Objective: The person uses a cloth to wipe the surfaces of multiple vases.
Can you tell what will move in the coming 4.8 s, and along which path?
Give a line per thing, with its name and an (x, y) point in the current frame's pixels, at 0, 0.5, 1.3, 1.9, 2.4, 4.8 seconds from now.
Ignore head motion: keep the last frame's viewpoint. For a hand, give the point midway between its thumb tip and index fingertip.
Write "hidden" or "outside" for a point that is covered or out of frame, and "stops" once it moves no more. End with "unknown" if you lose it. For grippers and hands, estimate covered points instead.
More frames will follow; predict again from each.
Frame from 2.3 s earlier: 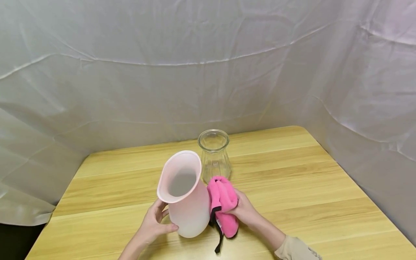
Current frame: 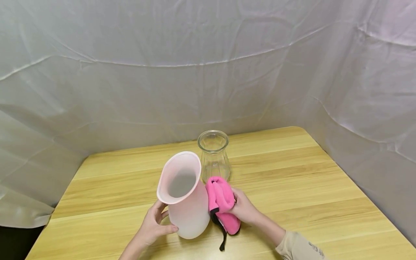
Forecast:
pink cloth with black trim: (222, 204) (222, 205) (217, 187) (215, 181) (218, 189) (273, 203)
right hand: (217, 200) (217, 200) (215, 183) (212, 179) (216, 187) (276, 196)

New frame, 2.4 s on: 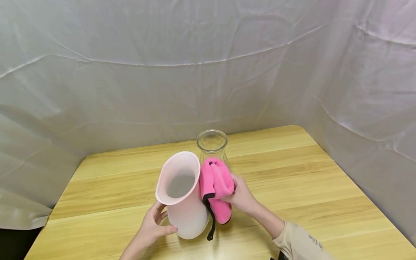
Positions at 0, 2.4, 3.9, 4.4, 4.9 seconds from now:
pink and white gradient vase: (185, 197) (185, 197) (170, 173) (165, 165) (162, 160)
pink cloth with black trim: (217, 189) (272, 202) (286, 202) stops
left hand: (177, 208) (181, 213) (167, 189) (163, 180) (160, 174)
right hand: (215, 187) (275, 196) (291, 197) unknown

